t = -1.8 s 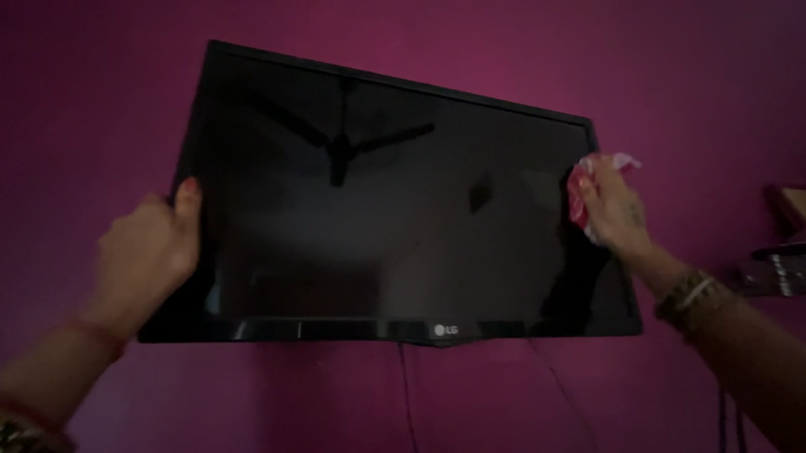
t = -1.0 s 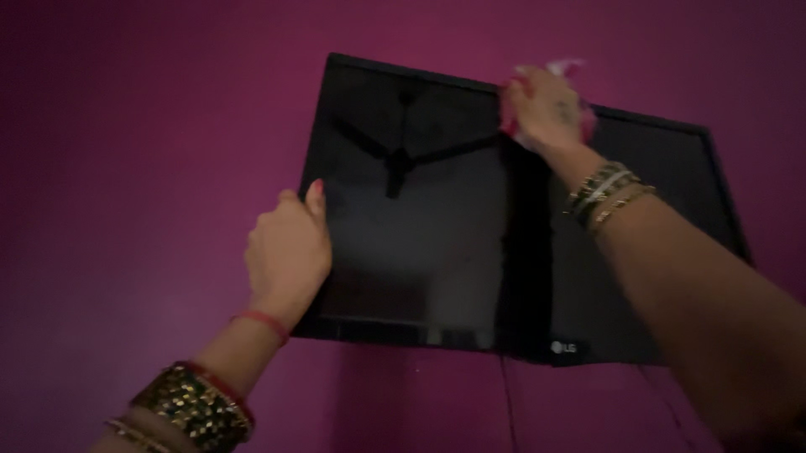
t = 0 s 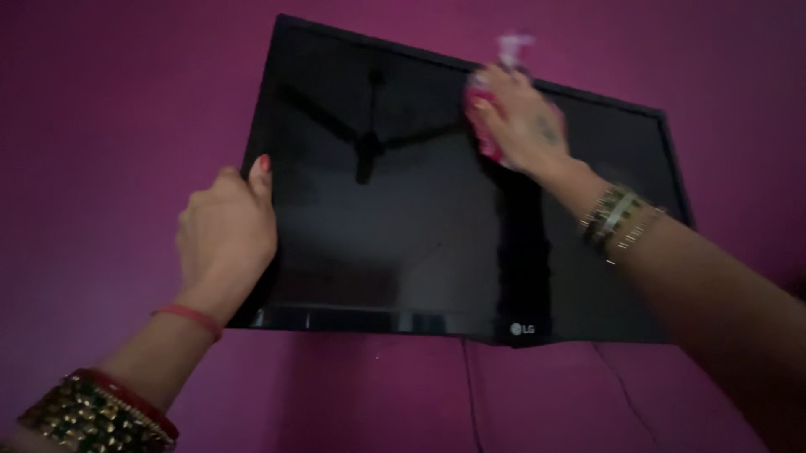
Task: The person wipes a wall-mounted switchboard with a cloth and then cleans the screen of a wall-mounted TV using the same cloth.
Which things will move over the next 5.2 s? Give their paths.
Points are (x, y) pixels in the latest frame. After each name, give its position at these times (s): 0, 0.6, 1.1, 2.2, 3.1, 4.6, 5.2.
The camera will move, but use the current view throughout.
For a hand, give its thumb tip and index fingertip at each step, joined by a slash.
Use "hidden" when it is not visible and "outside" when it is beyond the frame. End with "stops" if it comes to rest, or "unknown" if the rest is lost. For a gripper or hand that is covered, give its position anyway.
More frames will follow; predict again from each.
pink and white cloth: (501, 107) (643, 224) (389, 230) (657, 295) (354, 269) (629, 149) (687, 291)
left hand: (263, 161)/(244, 198) (271, 180)/(251, 214) (273, 221)/(260, 253) (268, 226)/(258, 273) (271, 218)/(261, 254) (271, 223)/(251, 259) (279, 232)/(262, 270)
right hand: (482, 106)/(490, 70) (632, 217)/(644, 193) (350, 256)/(353, 207) (650, 316)/(650, 275) (317, 343)/(308, 274) (612, 132)/(627, 126) (676, 279)/(692, 247)

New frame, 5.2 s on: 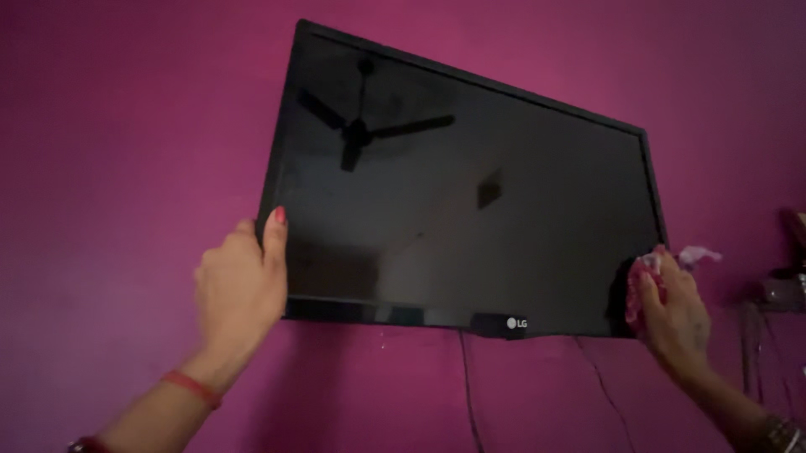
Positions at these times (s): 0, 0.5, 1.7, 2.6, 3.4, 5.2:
pink and white cloth: (652, 286) (458, 273) (568, 295) (711, 269) (317, 236) hidden
left hand: (277, 214)/(258, 249) (298, 239)/(284, 264) (245, 256)/(241, 303) (257, 262)/(244, 267) (288, 379)/(288, 296) (257, 351)/(237, 259)
right hand: (644, 274)/(661, 246) (426, 327)/(434, 277) (537, 356)/(547, 301) (676, 264)/(692, 241) (316, 225)/(309, 207) (506, 51)/(503, 55)

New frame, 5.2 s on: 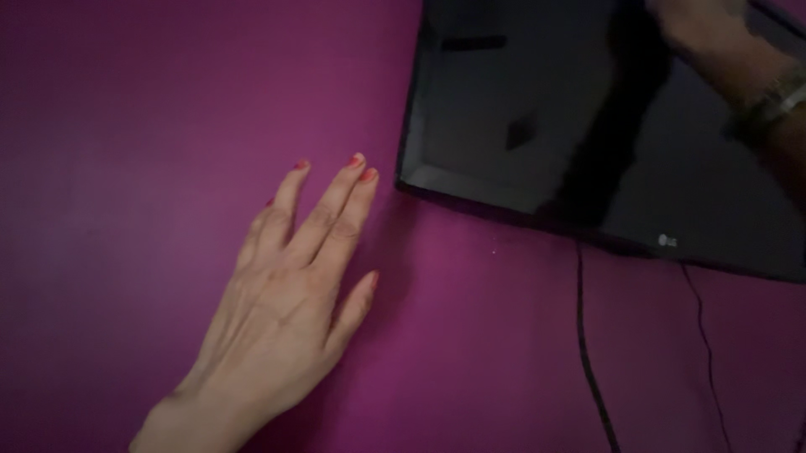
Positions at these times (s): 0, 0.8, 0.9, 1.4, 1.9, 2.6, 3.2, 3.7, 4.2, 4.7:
pink and white cloth: hidden (570, 160) (508, 174) (601, 243) (786, 256) (590, 54) (753, 95) (776, 237) (705, 284) (665, 310)
left hand: (372, 280)/(366, 171) (402, 329)/(391, 226) (419, 332)/(419, 224) (560, 311)/(620, 197) (602, 323)/(612, 207) (569, 316)/(615, 208) (578, 317)/(614, 207) (581, 319)/(623, 212) (585, 325)/(624, 217) (586, 329)/(625, 226)
right hand: outside (630, 136)/(606, 108) (521, 188)/(521, 137) (610, 256)/(615, 209) outside (589, 71)/(585, 45) (754, 102)/(774, 80) (776, 240)/(797, 212) (697, 307)/(713, 266) (648, 343)/(662, 299)

